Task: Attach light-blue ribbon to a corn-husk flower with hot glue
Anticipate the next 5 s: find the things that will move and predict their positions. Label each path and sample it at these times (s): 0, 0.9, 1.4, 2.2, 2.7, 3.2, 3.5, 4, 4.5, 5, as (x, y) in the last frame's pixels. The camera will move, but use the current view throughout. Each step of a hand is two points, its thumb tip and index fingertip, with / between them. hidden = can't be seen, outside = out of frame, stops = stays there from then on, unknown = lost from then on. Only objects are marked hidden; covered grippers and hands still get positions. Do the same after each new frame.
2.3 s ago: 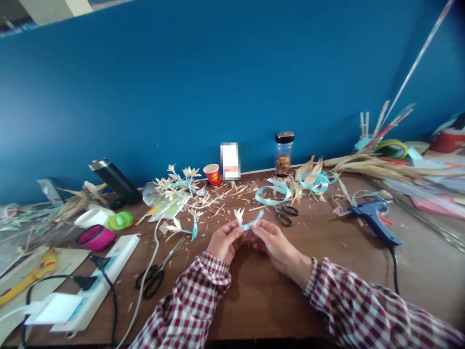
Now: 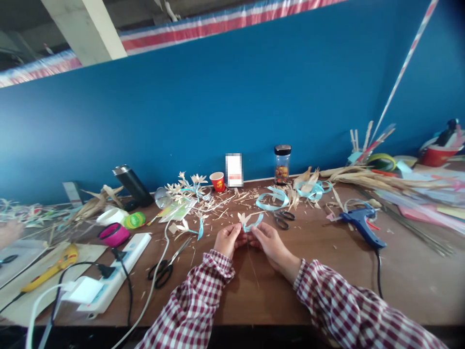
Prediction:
corn-husk flower on a thin stem: (242, 219) (240, 227) (244, 228) (242, 234) (241, 234) (245, 230) (245, 226) (245, 226) (240, 228) (248, 228)
light-blue ribbon strip: (255, 223) (251, 222) (254, 224) (254, 235) (252, 235) (255, 226) (260, 226) (260, 227) (254, 231) (258, 225)
left hand: (243, 224)/(243, 225) (245, 231)/(243, 233) (247, 235)/(246, 234) (250, 242)/(244, 236) (252, 242)/(244, 238) (251, 237)/(246, 231) (250, 233)/(247, 232) (250, 231)/(245, 229) (247, 233)/(243, 234) (249, 240)/(250, 238)
right hand: (250, 226)/(251, 231) (248, 237)/(248, 236) (250, 239)/(250, 240) (251, 242)/(253, 244) (252, 242)/(252, 246) (253, 239)/(254, 241) (252, 236)/(258, 242) (253, 240)/(257, 246) (252, 237)/(252, 241) (252, 238)/(253, 238)

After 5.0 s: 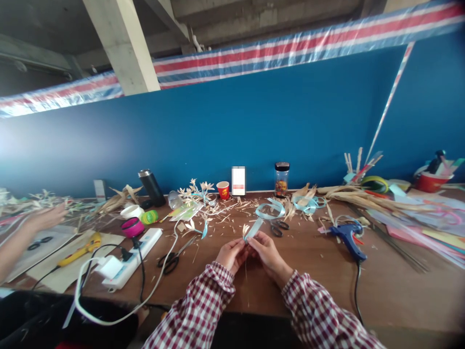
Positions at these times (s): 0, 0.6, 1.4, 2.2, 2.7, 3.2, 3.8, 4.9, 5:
corn-husk flower on a thin stem: (246, 231) (240, 231) (237, 236) (240, 238) (239, 244) (239, 243) (239, 245) (243, 240) (243, 239)
light-blue ribbon strip: (254, 229) (254, 232) (248, 242) (250, 248) (252, 253) (253, 258) (252, 263) (255, 252) (255, 252)
left hand: (246, 241)/(246, 239) (242, 238)/(241, 236) (238, 243)/(236, 241) (243, 247)/(240, 243) (242, 254)/(242, 251) (243, 251)/(241, 251) (245, 254)/(240, 257) (248, 248)/(242, 248) (247, 248)/(242, 249)
right hand: (248, 238)/(249, 239) (248, 239)/(249, 239) (258, 237)/(261, 241) (261, 246)/(261, 255) (266, 250)/(265, 258) (266, 258)/(268, 269) (264, 268)/(262, 276) (292, 261)/(286, 257) (276, 260)/(268, 257)

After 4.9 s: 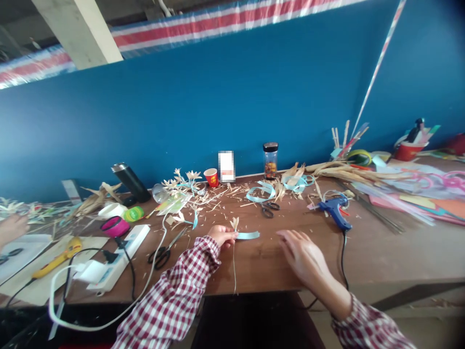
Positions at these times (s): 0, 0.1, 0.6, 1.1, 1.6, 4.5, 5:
left hand: (240, 233)/(235, 234) (239, 233)/(235, 235) (237, 236)/(228, 228) (236, 239)/(239, 240) (236, 240)/(239, 240) (220, 247)/(239, 244) (222, 248)/(239, 244)
right hand: (283, 240)/(278, 237) (268, 242)/(260, 239) (249, 243)/(241, 240) (249, 242)/(240, 237) (251, 244)/(244, 241) (376, 214)/(378, 209) (337, 218)/(344, 216)

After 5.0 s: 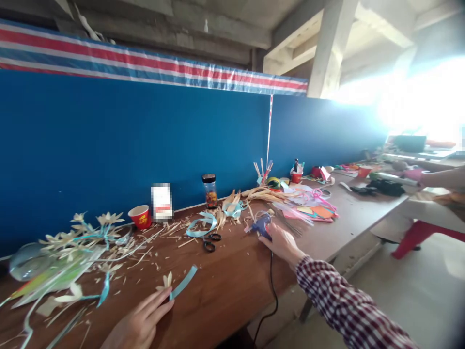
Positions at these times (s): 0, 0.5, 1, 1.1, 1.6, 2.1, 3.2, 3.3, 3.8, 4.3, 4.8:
light-blue ribbon strip: (184, 282) (184, 284) (185, 282) (184, 283) (183, 281) (183, 282) (176, 292) (182, 282) (182, 281) (175, 293) (182, 282)
blue hot glue gun: (262, 225) (281, 205) (233, 242) (220, 255) (195, 274) (194, 279) (189, 276) (188, 278) (190, 277) (192, 273) (190, 279)
left hand: (149, 319)/(174, 302) (148, 321)/(175, 303) (152, 324)/(174, 306) (152, 325)/(173, 306) (156, 326)/(174, 305) stops
right hand: (264, 237)/(268, 234) (281, 211)/(281, 209) (239, 244)/(232, 256) (226, 254)/(220, 269) (200, 271)/(200, 297) (198, 280)/(204, 301) (196, 276)/(206, 297) (197, 278)/(206, 295) (195, 275)/(205, 297) (197, 274)/(206, 295) (197, 278)/(209, 299)

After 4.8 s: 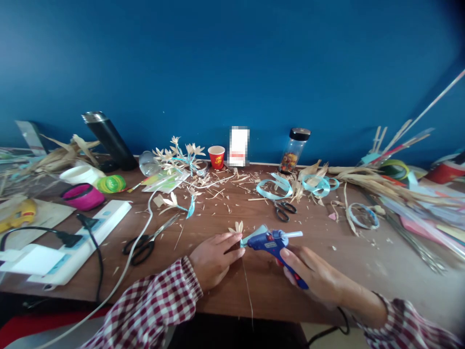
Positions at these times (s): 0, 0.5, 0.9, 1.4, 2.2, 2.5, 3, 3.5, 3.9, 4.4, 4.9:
blue hot glue gun: (273, 244) (277, 239) (282, 240) (277, 245) (281, 240) (275, 239) (278, 240) (277, 239) (279, 235) (296, 245) (366, 223)
left hand: (229, 258)/(245, 251) (228, 258)/(244, 252) (228, 259)/(244, 251) (228, 258)/(244, 251) (228, 258)/(244, 251) (229, 257)/(245, 251) (229, 259)/(245, 252) (228, 257)/(245, 251) (228, 257)/(244, 251) (224, 256)/(244, 251) (220, 250)/(244, 249)
right hand: (284, 249)/(292, 276) (285, 244)/(293, 272) (293, 247)/(295, 274) (290, 252)/(295, 276) (289, 248)/(296, 272) (284, 245)/(292, 271) (289, 247)/(298, 272) (286, 247)/(294, 271) (287, 242)/(293, 268) (309, 258)/(304, 243) (370, 235)/(376, 234)

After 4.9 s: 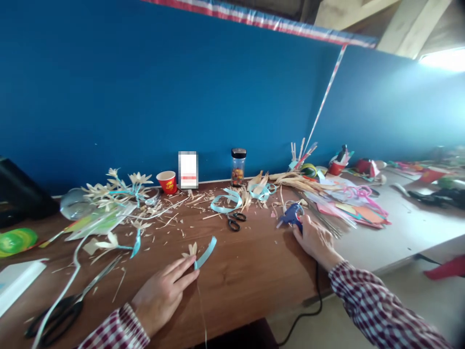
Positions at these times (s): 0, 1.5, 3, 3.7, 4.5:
light-blue ribbon strip: (206, 253) (198, 264) (199, 263) (202, 259) (199, 259)
left hand: (173, 282)/(198, 272) (179, 286)/(199, 273) (191, 256)/(187, 242) (195, 251)/(191, 241) (200, 253)/(191, 256)
right hand: (296, 225)/(300, 223) (204, 254)/(208, 263) (201, 255)/(204, 263) (201, 251)/(199, 262) (203, 254)/(201, 258)

